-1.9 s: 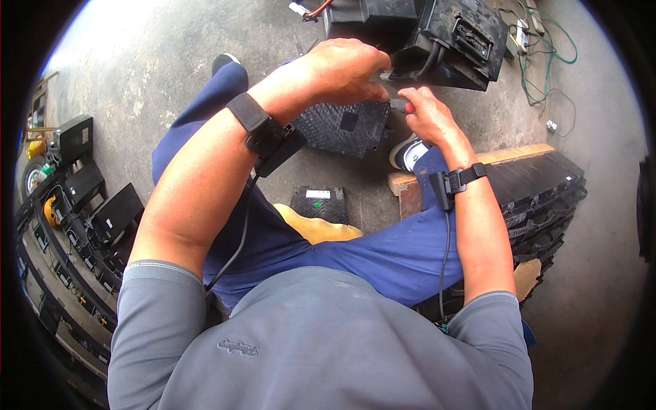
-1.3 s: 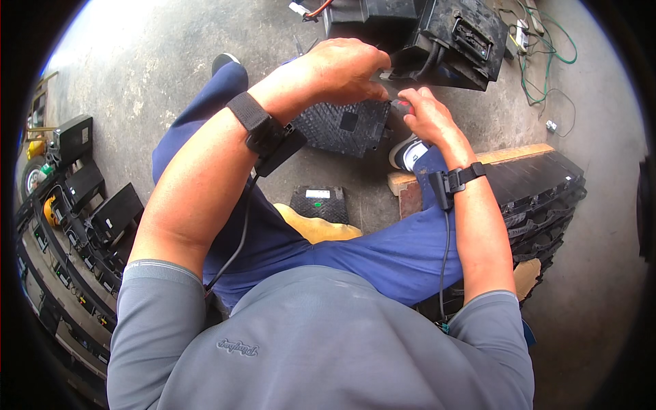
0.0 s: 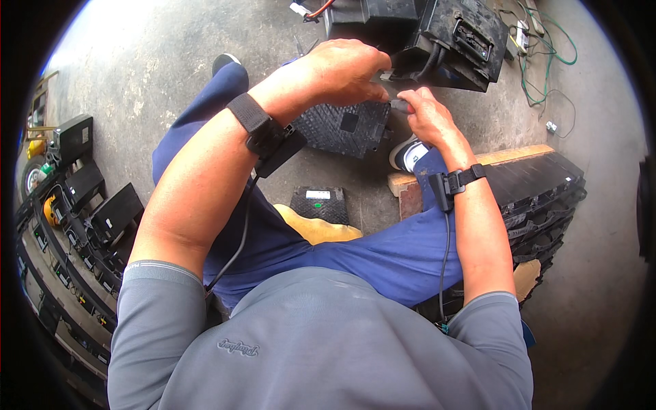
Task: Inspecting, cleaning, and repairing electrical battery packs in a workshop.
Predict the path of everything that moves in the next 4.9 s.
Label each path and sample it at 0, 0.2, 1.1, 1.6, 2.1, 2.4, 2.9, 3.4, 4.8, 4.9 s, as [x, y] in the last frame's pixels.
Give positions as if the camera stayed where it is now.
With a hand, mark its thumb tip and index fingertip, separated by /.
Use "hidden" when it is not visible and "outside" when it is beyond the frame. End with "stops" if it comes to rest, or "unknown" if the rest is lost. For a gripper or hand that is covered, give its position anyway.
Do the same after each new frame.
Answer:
red and grey screwdriver: [402, 106] [400, 107] [404, 104] [415, 102] [419, 102] [421, 102] [448, 75] [464, 61] [597, 81] [599, 83]
left hand: [381, 94]/[384, 64] [382, 94]/[384, 65] [380, 94]/[383, 65] [379, 95]/[381, 66] [380, 95]/[382, 66] [377, 94]/[380, 67] [348, 61]/[357, 37] [369, 50]/[373, 34] [461, 37]/[462, 35] [462, 38]/[466, 39]
right hand: [405, 118]/[404, 97] [406, 121]/[406, 99] [408, 113]/[412, 100] [423, 107]/[428, 99] [427, 105]/[433, 100] [431, 103]/[435, 97] [491, 87]/[478, 77] [514, 81]/[497, 68] [588, 119]/[583, 102] [590, 120]/[585, 103]

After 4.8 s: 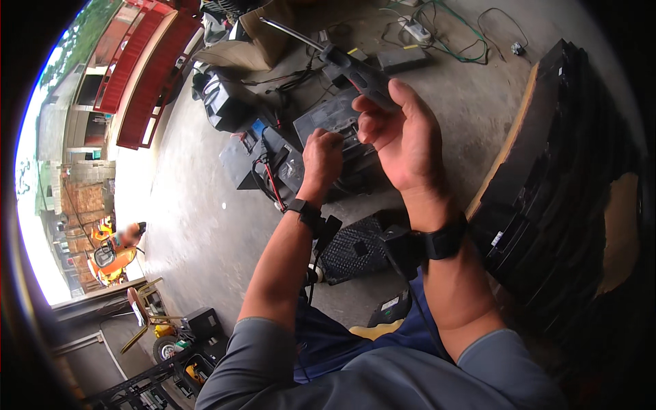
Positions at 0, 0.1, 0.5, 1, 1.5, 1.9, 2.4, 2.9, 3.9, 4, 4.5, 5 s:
red and grey screwdriver: [341, 60] [341, 60] [347, 60] [317, 166] [397, 256] stops
left hand: [340, 143]/[342, 139] [345, 141]/[348, 136] [318, 174]/[317, 166] [313, 231]/[311, 226] [300, 223]/[296, 214] [299, 225]/[295, 215] [302, 224]/[296, 212] [301, 227]/[296, 222] stops
right hand: [395, 83]/[375, 85] [394, 84]/[373, 85] [397, 80]/[379, 81] [339, 155]/[341, 159] [401, 254]/[406, 242] [404, 253]/[409, 238] [402, 259]/[408, 245] [392, 255]/[402, 243] [394, 259]/[404, 246] [397, 260]/[407, 247] [397, 260]/[405, 247] [404, 261]/[406, 247]

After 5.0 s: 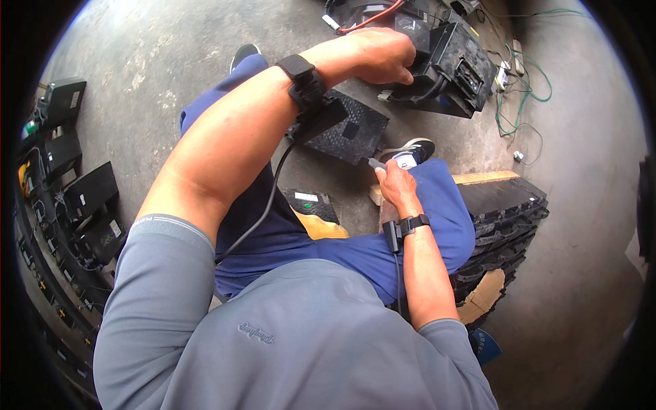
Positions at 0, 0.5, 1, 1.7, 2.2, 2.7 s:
right hand: [379, 176]/[387, 168] [376, 168]/[385, 162] [378, 175]/[387, 162] [377, 177]/[397, 149] stops

